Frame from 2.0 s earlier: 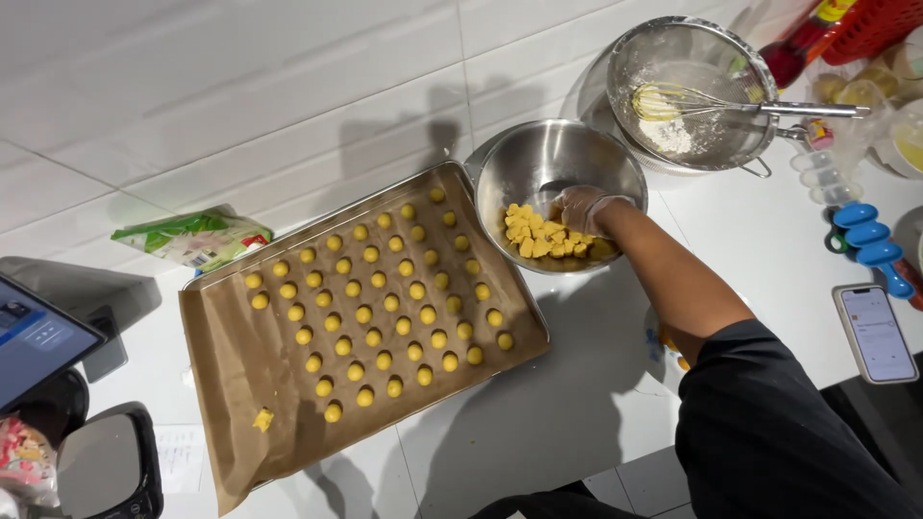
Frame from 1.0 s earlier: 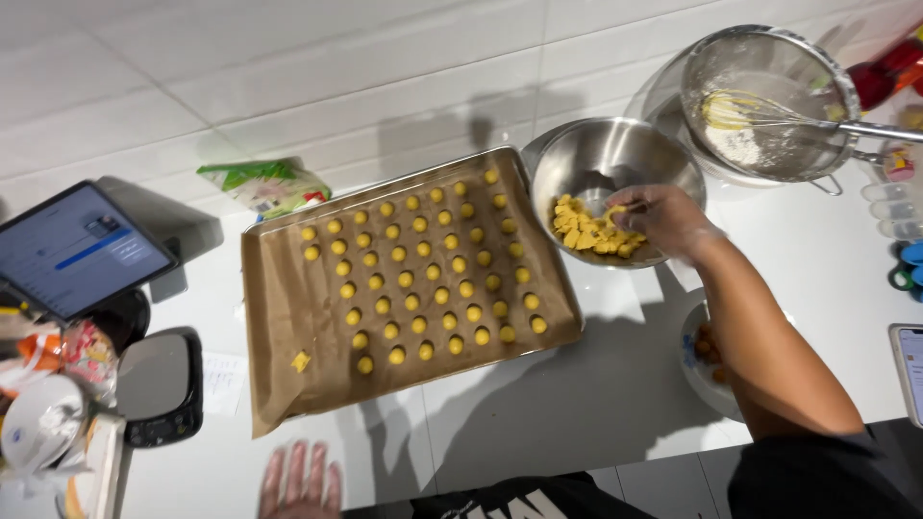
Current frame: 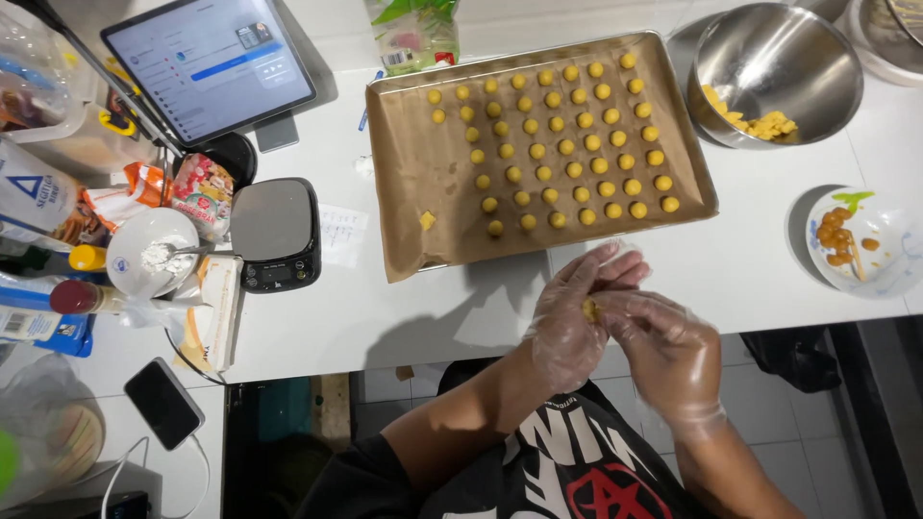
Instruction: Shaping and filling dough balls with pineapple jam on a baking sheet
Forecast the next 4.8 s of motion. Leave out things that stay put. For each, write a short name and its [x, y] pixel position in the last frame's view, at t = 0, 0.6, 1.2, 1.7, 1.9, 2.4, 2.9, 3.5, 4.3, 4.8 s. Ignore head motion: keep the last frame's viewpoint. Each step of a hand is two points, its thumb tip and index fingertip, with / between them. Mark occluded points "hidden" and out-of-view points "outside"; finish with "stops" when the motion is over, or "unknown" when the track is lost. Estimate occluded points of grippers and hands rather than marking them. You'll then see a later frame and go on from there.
larger yellow dough piece: [590, 310] [584, 321] [591, 307] [590, 313] [594, 312] [609, 323] [625, 304] [644, 301] [758, 277] [734, 290]
small yellow dough piece: hidden [617, 295] [620, 278] [602, 288] [605, 285] [658, 289] [659, 267] [682, 266] [773, 248] [734, 254]
small wooden stick: [855, 265] [855, 265] [855, 265] [855, 265] [855, 265] [855, 265] [855, 265] [855, 265] [891, 264] [865, 250]
left hand: [594, 258]/[614, 243] [581, 260]/[639, 258] [587, 240]/[650, 240] [582, 234]/[662, 240] [576, 239]/[659, 240] [590, 244]/[675, 250] [628, 229]/[695, 231] [641, 225]/[722, 233] [730, 218]/[791, 216] [706, 239]/[733, 219]
right hand: [594, 311]/[593, 303] [625, 304]/[629, 290] [636, 312]/[675, 246] [592, 311]/[584, 285] [616, 303]/[605, 282] [652, 298]/[645, 282] [626, 299]/[618, 278] [644, 290]/[637, 276] [884, 285]/[889, 279] [882, 269]/[863, 280]

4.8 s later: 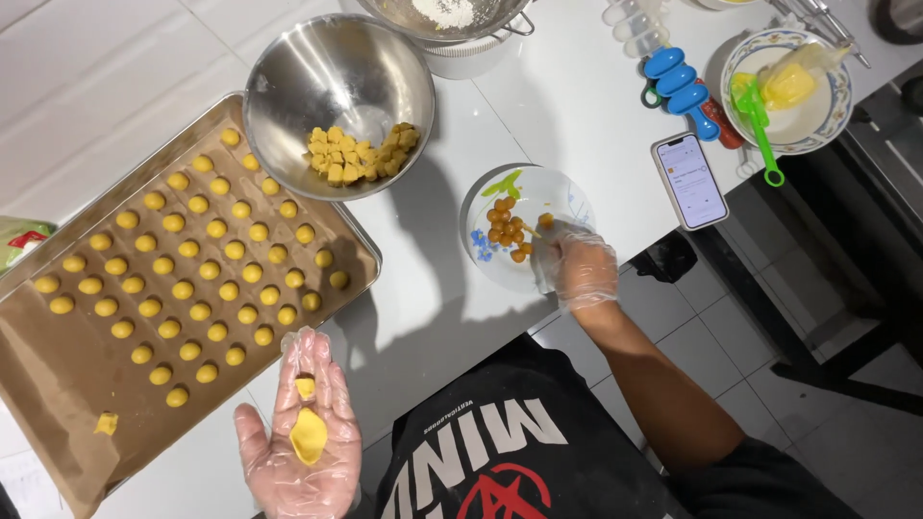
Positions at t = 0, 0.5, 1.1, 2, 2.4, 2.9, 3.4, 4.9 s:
larger yellow dough piece: [307, 435] [321, 430] [311, 442] [305, 453] [310, 450] [323, 422] [321, 422] [461, 304]
small yellow dough piece: [304, 386] [318, 381] [304, 393] [297, 405] [301, 404] [318, 378] [315, 378] [466, 259]
small wooden stick: [531, 232] [544, 215] [536, 214] [522, 213] [522, 214] [524, 213] [523, 215] [489, 310]
left hand: [243, 406]/[293, 344] [254, 402]/[306, 340] [239, 419]/[293, 355] [237, 435]/[284, 367] [242, 435]/[290, 368] [258, 404]/[306, 343] [254, 403]/[303, 341] [397, 255]/[466, 212]
right hand: [560, 239]/[546, 260] [571, 220]/[565, 218] [561, 212]/[557, 202] [544, 209]/[535, 201] [538, 206]/[523, 208] [544, 201]/[538, 205] [530, 214]/[533, 222] [493, 326]/[484, 307]

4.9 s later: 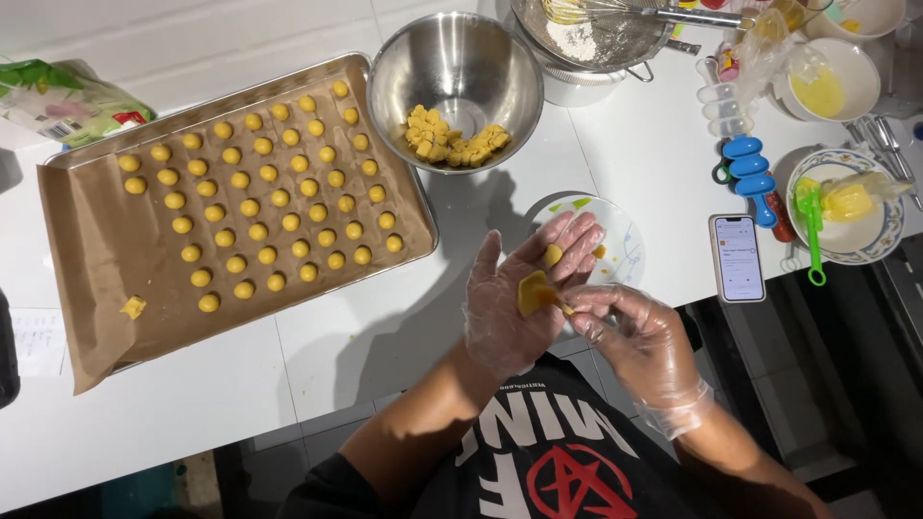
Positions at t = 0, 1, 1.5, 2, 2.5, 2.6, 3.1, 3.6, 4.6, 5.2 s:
larger yellow dough piece: [534, 294] [556, 292] [552, 286] [565, 286] [557, 317] [552, 337] [499, 402] [484, 450] [479, 396] [486, 389]
small yellow dough piece: [552, 255] [584, 259] [577, 251] [591, 254] [595, 283] [591, 302] [551, 367] hidden hidden hidden
small wooden stick: [562, 306] [559, 321] [566, 334] [581, 284] [592, 250] stops
orange pineapple jam ball: [542, 294] [558, 291] [555, 286] [566, 286] [571, 317] [562, 337] [508, 406] [488, 450] [483, 395] [491, 389]
left hand: [488, 233]/[568, 214] [536, 228]/[610, 223] [525, 221]/[602, 214] [542, 225]/[621, 218] [540, 244]/[619, 249] [537, 261]/[625, 267] [499, 322]/[589, 331] [484, 364]/[584, 394] [477, 320]/[560, 338] [483, 311]/[568, 333]
right hand: [567, 319]/[565, 298] [573, 339]/[575, 275] [586, 358]/[568, 292] [629, 261]/[646, 239] [580, 333]/[585, 302] [562, 349]/[569, 323] [509, 429]/[517, 379] [519, 421]/[519, 388] [589, 384]/[599, 370] [565, 413]/[567, 389]

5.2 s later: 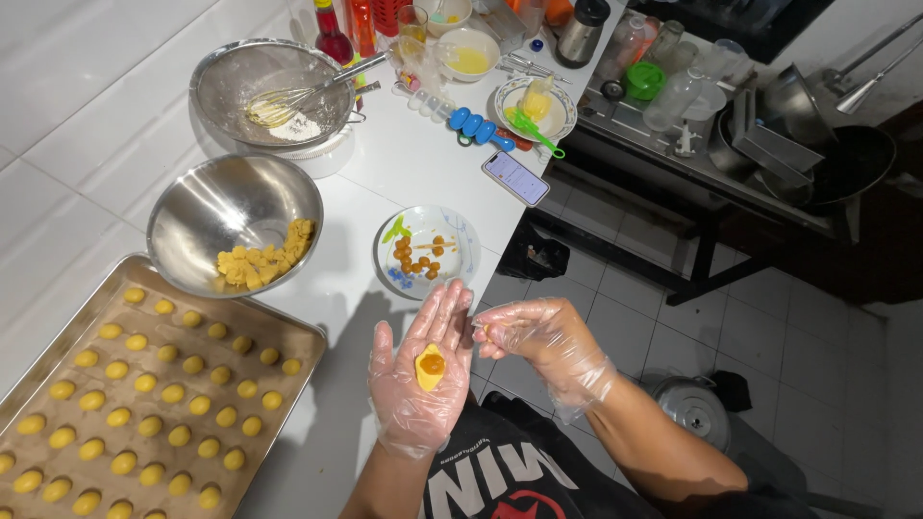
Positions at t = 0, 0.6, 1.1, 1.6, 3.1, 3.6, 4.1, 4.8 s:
larger yellow dough piece: [430, 368] [431, 363] [423, 369] [429, 376] [453, 341] [454, 334] [459, 332] [450, 329]
left hand: [381, 322]/[444, 286] [379, 322]/[434, 278] [377, 323]/[429, 280] [379, 326]/[441, 280] [461, 350]/[445, 338] [456, 342]/[435, 315] [462, 338]/[446, 319] [453, 329]/[444, 322]
right hand: [489, 334]/[479, 322] [443, 364]/[440, 351] [440, 373]/[435, 360] [440, 384]/[437, 364] [452, 356]/[452, 327] [463, 348]/[456, 315] [466, 332]/[463, 316] [452, 331]/[451, 315]

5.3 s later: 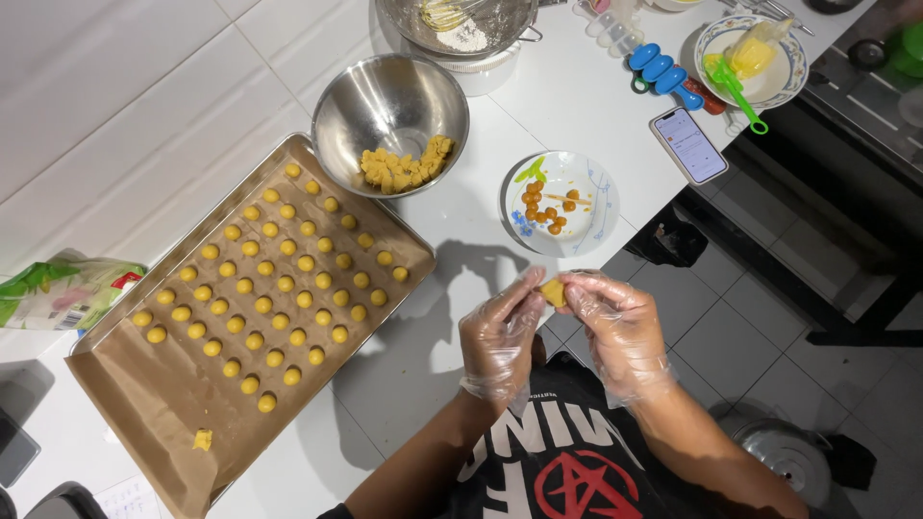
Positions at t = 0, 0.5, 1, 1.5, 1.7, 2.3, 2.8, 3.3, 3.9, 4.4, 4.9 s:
larger yellow dough piece: [554, 293] [545, 271] [539, 283] [540, 289] [538, 284] [539, 283] [537, 277] [547, 265] hidden hidden hidden
left hand: [543, 295]/[535, 272] [534, 288]/[524, 262] [541, 298]/[530, 294] [540, 296]/[526, 288] [542, 291]/[516, 261] [536, 286]/[528, 262] [532, 280]/[526, 260] [479, 249]/[516, 229] [533, 289]/[580, 217] [559, 278]/[649, 292] [805, 237]/[889, 272]
right hand: [567, 289]/[566, 276] [564, 289]/[555, 258] [548, 299]/[543, 260] [528, 304]/[538, 282] [534, 300]/[540, 278] [549, 297]/[554, 276] [548, 284]/[549, 270] [554, 272]/[545, 256] [527, 370]/[504, 279] [580, 413]/[592, 302] [810, 376]/[788, 270]

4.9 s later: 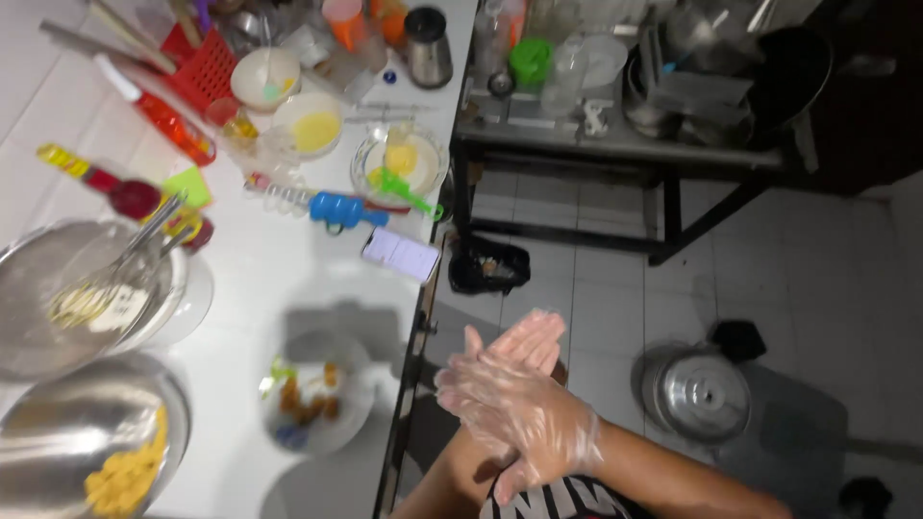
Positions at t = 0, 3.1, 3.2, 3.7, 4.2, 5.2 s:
left hand: [465, 332]/[544, 313] outside [457, 51]/[532, 22] [424, 369]/[454, 365] outside outside
right hand: [504, 499]/[447, 395] [631, 96]/[609, 9] [707, 74]/[584, 35] [613, 419]/[440, 397] outside outside

